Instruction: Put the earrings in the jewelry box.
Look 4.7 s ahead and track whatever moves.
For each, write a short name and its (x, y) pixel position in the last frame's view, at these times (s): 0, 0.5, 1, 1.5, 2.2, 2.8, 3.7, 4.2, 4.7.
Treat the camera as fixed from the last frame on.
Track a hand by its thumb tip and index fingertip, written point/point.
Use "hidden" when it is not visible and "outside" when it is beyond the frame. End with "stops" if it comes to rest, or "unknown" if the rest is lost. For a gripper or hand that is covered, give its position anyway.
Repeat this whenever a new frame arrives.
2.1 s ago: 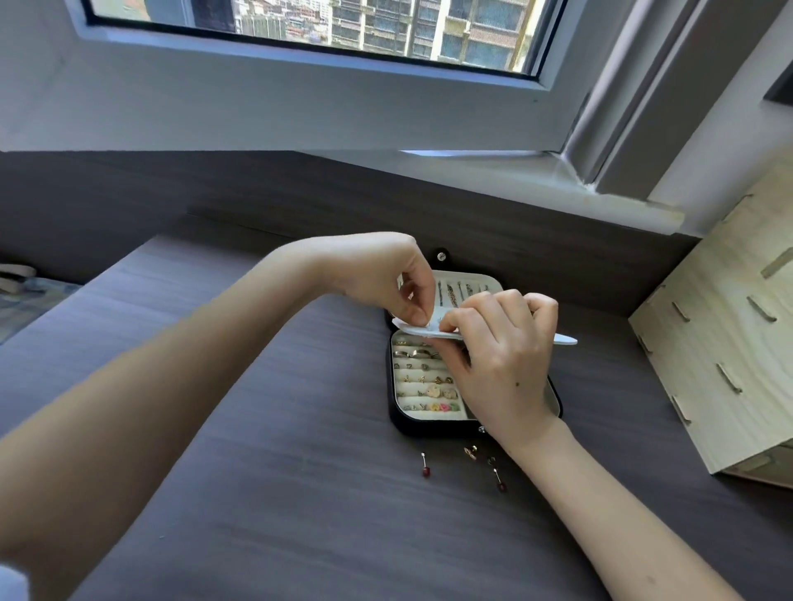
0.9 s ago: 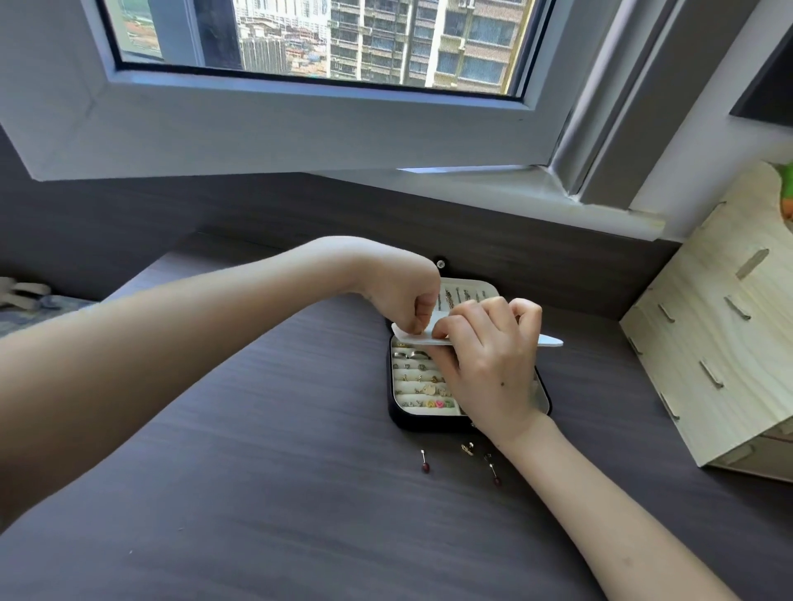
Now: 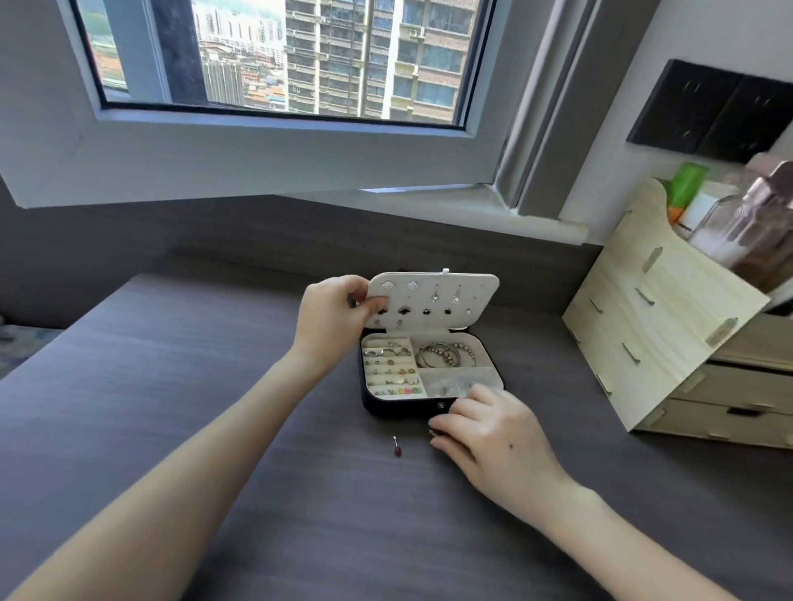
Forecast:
black jewelry box with white hinged earring panel: (429, 351) (425, 347) (418, 342) stops
small gold stud earring: (432, 432) (428, 350) (399, 266) (389, 275) (383, 279) (394, 281) (388, 279) (391, 274) (408, 270)
left hand: (381, 298)/(375, 298) (378, 289)/(381, 268) (394, 262)/(400, 274) (392, 268)/(395, 282) (392, 271)/(390, 286) (400, 265)/(398, 286) (391, 274)/(392, 297) (397, 274)/(397, 293) (394, 264)/(391, 287)
right hand: (434, 431)/(438, 428) (433, 351)/(424, 354) (398, 270)/(395, 264) (390, 274)/(389, 279) (384, 278)/(387, 286) (394, 282)/(395, 286) (386, 281)/(394, 285) (391, 279)/(386, 286) (410, 271)/(415, 287)

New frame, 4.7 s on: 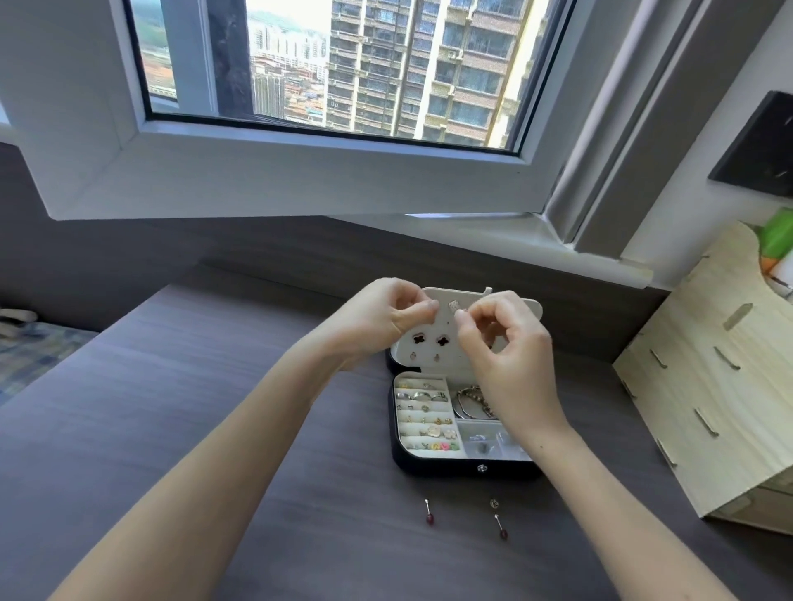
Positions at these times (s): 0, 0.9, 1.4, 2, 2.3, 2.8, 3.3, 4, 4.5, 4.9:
left hand: (439, 300)/(433, 325) (431, 295)/(429, 315) (439, 330)/(435, 345) (459, 357)/(454, 368) (453, 359)/(450, 368) (463, 368)/(454, 367) (458, 369)/(450, 365) (465, 365)/(450, 364) (449, 360)/(432, 364) (452, 365)/(443, 366)
right hand: (458, 312)/(462, 330) (447, 322)/(490, 301) (457, 361)/(480, 367) (455, 357)/(482, 371) (455, 358)/(482, 371) (458, 357)/(481, 371) (463, 357)/(482, 371) stops

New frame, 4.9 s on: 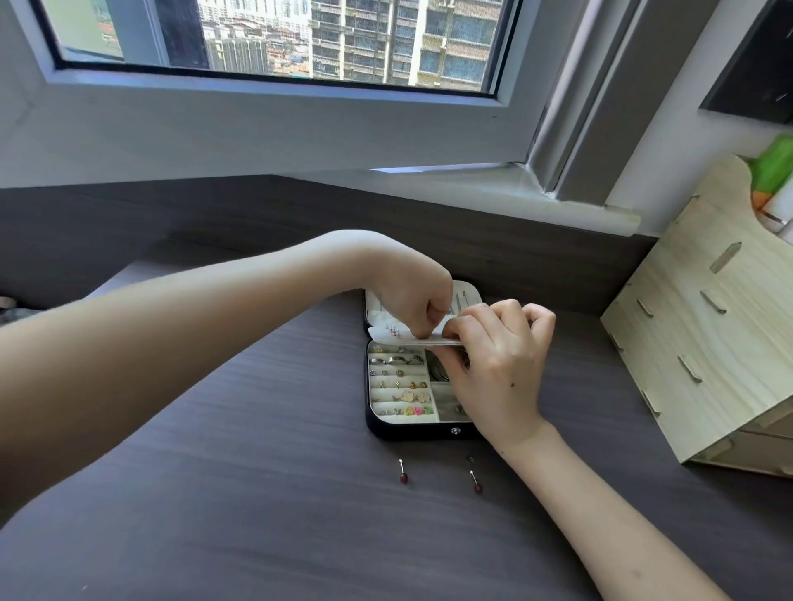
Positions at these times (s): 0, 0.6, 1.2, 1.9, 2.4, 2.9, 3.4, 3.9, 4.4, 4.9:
black jewelry box with white hinged earring panel: (434, 361) (437, 355) (439, 350) (435, 347) (433, 347) (430, 348) (422, 350) (423, 350) (424, 354) (436, 361)
small thin metal ring: (470, 460) (470, 460) (471, 463) (428, 387) (407, 344) (379, 341) hidden hidden hidden (389, 347)
red bead drop earring: (477, 485) (477, 485) (477, 485) (477, 485) (477, 485) (477, 485) (477, 485) (477, 485) (477, 485) (447, 480)
left hand: (425, 326)/(416, 328) (404, 311)/(408, 323) (373, 272)/(377, 262) (367, 300)/(373, 277) (351, 297)/(370, 288) (349, 295)/(366, 287) (390, 386)/(367, 373) (392, 388)/(368, 374) (387, 376)/(374, 373) (373, 369)/(362, 370)
right hand: (439, 319)/(456, 330) (425, 312)/(454, 319) (471, 462)/(485, 472) (434, 374)/(436, 382) (400, 347)/(409, 354) (410, 366)/(371, 338) (438, 358)/(405, 332) (452, 378)/(397, 347) (448, 375)/(375, 340) (449, 497)/(454, 501)

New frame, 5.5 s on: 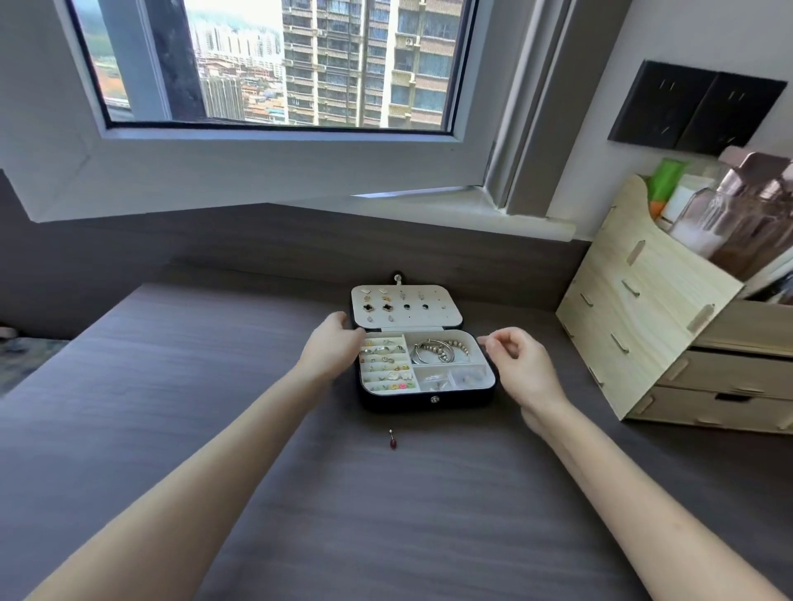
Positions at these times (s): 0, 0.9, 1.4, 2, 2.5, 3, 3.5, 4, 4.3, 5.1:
black jewelry box with white hinged earring panel: (416, 346) (418, 405) stops
red bead drop earring: (483, 343) (501, 413) (461, 336) (456, 330) (461, 333) (461, 332) (461, 330) (460, 308) (464, 302) (475, 321)
left hand: (358, 332)/(355, 316) (349, 378)/(344, 345) (458, 343)/(460, 340) (456, 303)/(446, 340) (463, 327)/(458, 358) (459, 307)/(460, 348) (460, 332)/(455, 348) (457, 305)/(449, 309) (458, 299)/(456, 310) (400, 298)/(397, 316)
right hand: (487, 339)/(483, 347) (509, 407)/(503, 418) (470, 331)/(461, 333) (461, 331)/(447, 330) (470, 327)/(456, 331) (473, 328)/(459, 332) (473, 323)/(462, 325) (474, 297)/(461, 298) (476, 286)/(461, 293) (479, 309)/(477, 324)

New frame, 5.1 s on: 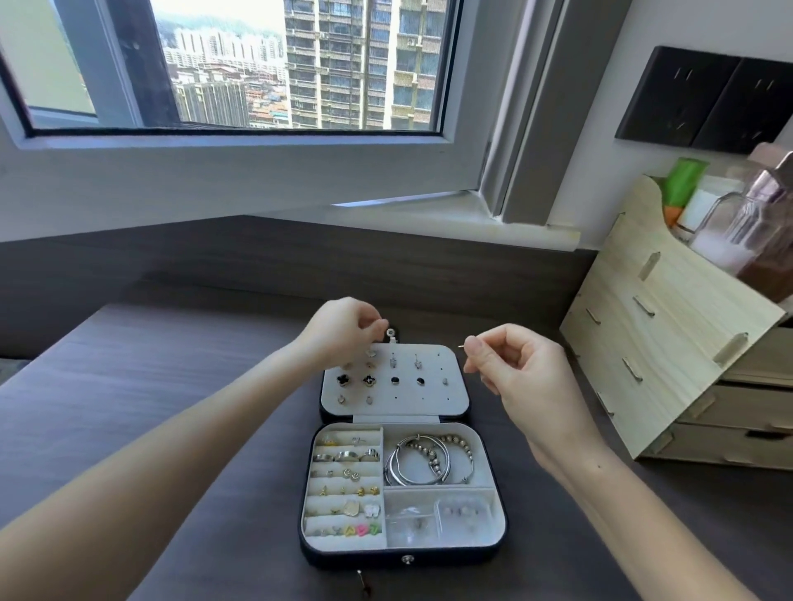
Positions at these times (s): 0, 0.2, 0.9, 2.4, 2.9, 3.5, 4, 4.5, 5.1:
red bead drop earring: (466, 346) (461, 360) (462, 338) (478, 404) (477, 408) (478, 406) (477, 408) stops
left hand: (383, 319)/(380, 338) (401, 322)/(399, 344) (420, 285)/(421, 311) (478, 388)/(455, 407) (465, 396)/(461, 414) (474, 395)/(460, 408) (475, 398)/(463, 404) (476, 402)/(472, 400) (459, 398)/(445, 405)
right hand: (467, 337)/(465, 355) (462, 351)/(459, 365) (461, 341)/(464, 345) (478, 411)/(486, 405) (473, 414)/(484, 405) (474, 414)/(481, 406) (472, 414)/(483, 405) (473, 413)/(486, 407) (476, 417)/(483, 412)

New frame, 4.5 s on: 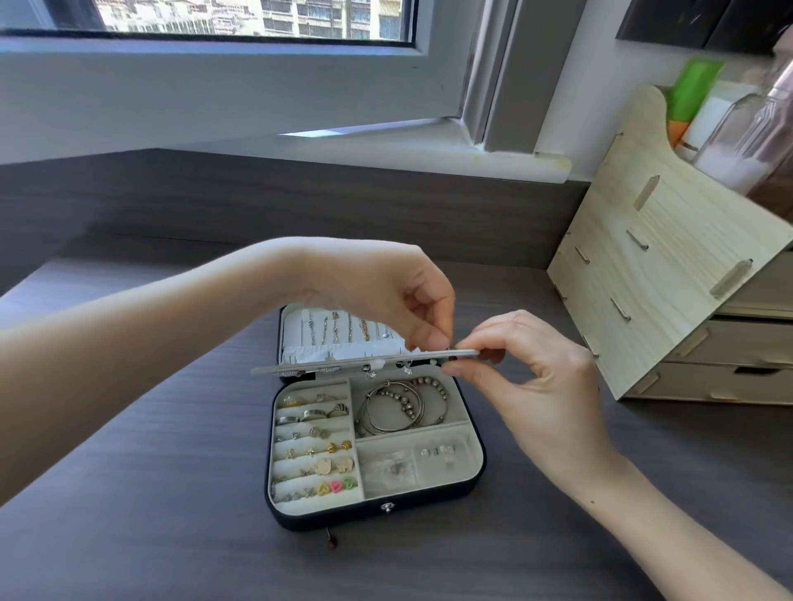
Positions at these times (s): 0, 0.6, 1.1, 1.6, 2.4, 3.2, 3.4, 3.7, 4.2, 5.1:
left hand: (447, 349)/(445, 347) (428, 345)/(413, 353) (435, 343)/(419, 359) (445, 337)/(416, 351) (439, 341)/(424, 359) (435, 343)/(428, 354) (433, 345)/(428, 353) (433, 348)/(430, 348) (441, 339)/(424, 344) (440, 340)/(432, 361)

